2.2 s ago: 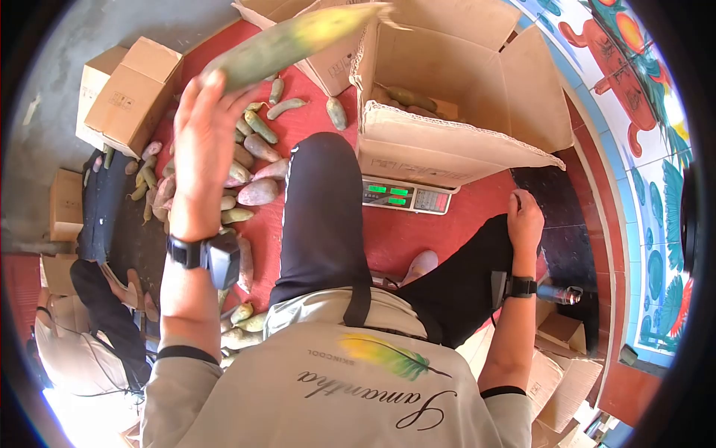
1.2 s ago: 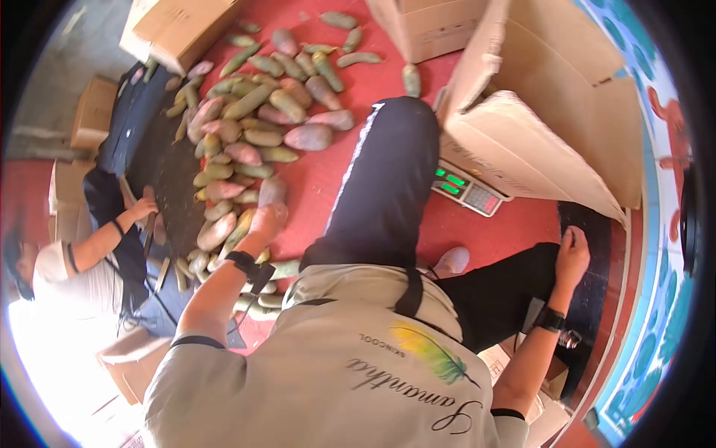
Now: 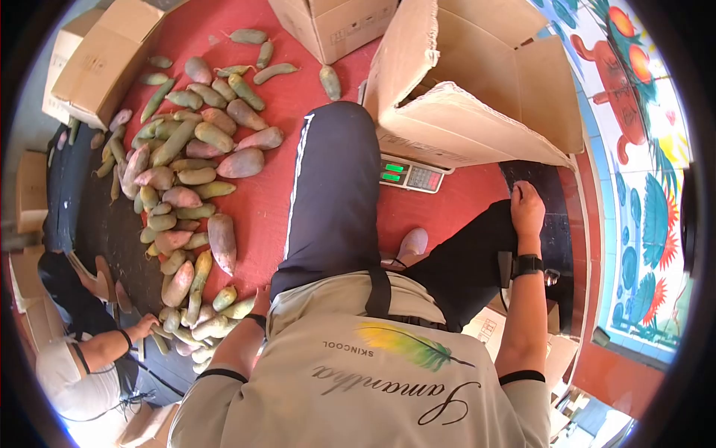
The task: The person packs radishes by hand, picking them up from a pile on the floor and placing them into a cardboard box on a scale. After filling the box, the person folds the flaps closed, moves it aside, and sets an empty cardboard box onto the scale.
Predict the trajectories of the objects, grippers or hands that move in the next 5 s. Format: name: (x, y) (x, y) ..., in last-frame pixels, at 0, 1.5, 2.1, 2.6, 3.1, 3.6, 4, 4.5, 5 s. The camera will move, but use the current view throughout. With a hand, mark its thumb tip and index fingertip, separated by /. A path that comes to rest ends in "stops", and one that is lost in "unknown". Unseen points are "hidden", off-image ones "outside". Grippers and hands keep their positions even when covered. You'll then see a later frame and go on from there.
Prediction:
large curved green radish: (241, 308) (339, 46) (530, 50) hidden hidden hidden (467, 110) (467, 110) hidden
left hand: (273, 298)/(274, 290) (201, 92)/(193, 87) outside (429, 4)/outside (211, 173)/(211, 155) (231, 153)/(230, 139) (230, 164)/(224, 153) (241, 284)/(239, 284) (259, 351)/(258, 350)
right hand: (518, 186)/(518, 185) (527, 190)/(528, 190) (523, 189)/(524, 192) (523, 187)/(523, 186) (527, 177)/(526, 175) (530, 190)/(529, 186) (515, 177)/(515, 174) (493, 165)/(492, 164) (491, 167)/(491, 165)

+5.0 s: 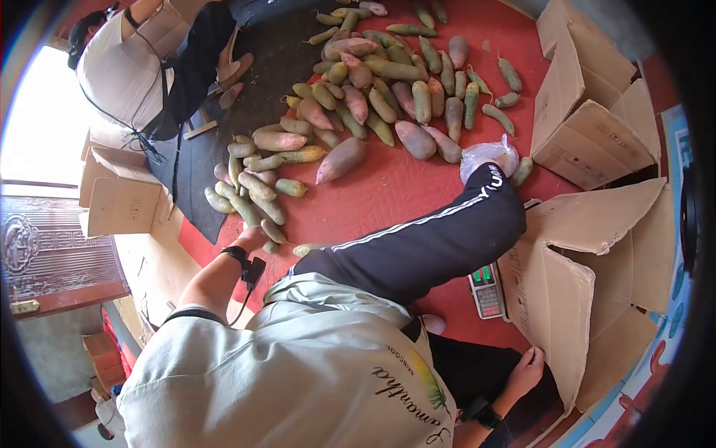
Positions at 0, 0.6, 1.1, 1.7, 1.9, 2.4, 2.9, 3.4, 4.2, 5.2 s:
green radish: (310, 250) (310, 250) (324, 249) (323, 238) (334, 232) (336, 186) (326, 200) (326, 199) (334, 197) (625, 323)
left hand: (262, 241)/(262, 240) (271, 241)/(268, 232) (304, 267)/(304, 245) (308, 260)/(302, 255) (333, 243)/(320, 243) (346, 203)/(338, 191) (347, 203)/(342, 196) (344, 212)/(328, 203) (347, 205)/(334, 203) (603, 330)/(638, 306)

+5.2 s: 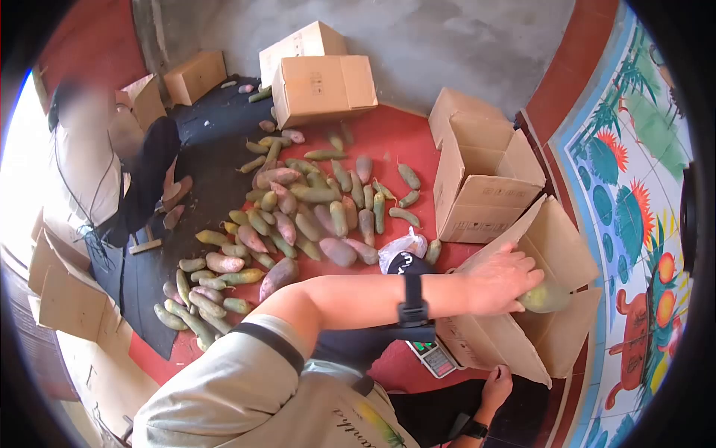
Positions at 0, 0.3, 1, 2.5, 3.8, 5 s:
green radish: hidden hidden hidden hidden (296, 257) (557, 329)
left hand: (519, 307)/(535, 278) (450, 271)/(468, 251) (238, 330)/(236, 332) (233, 297)/(233, 295) (294, 264)/(296, 260) (311, 272)/(318, 270)
right hand: (497, 369)/(499, 367) (497, 369)/(499, 368) (495, 365)/(498, 365) (495, 367)/(497, 366) (484, 366)/(484, 364) (557, 337)/(570, 330)

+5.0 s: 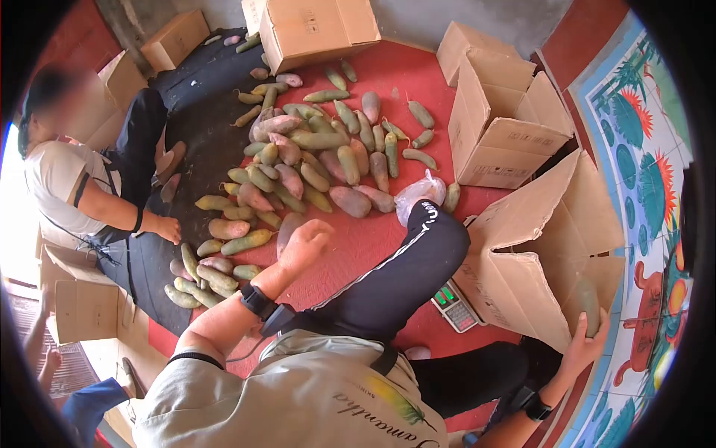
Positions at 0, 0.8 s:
left hand: (325, 237)/(332, 233) (316, 259)/(318, 257)
right hand: (588, 315)/(600, 309) (577, 325)/(578, 319)

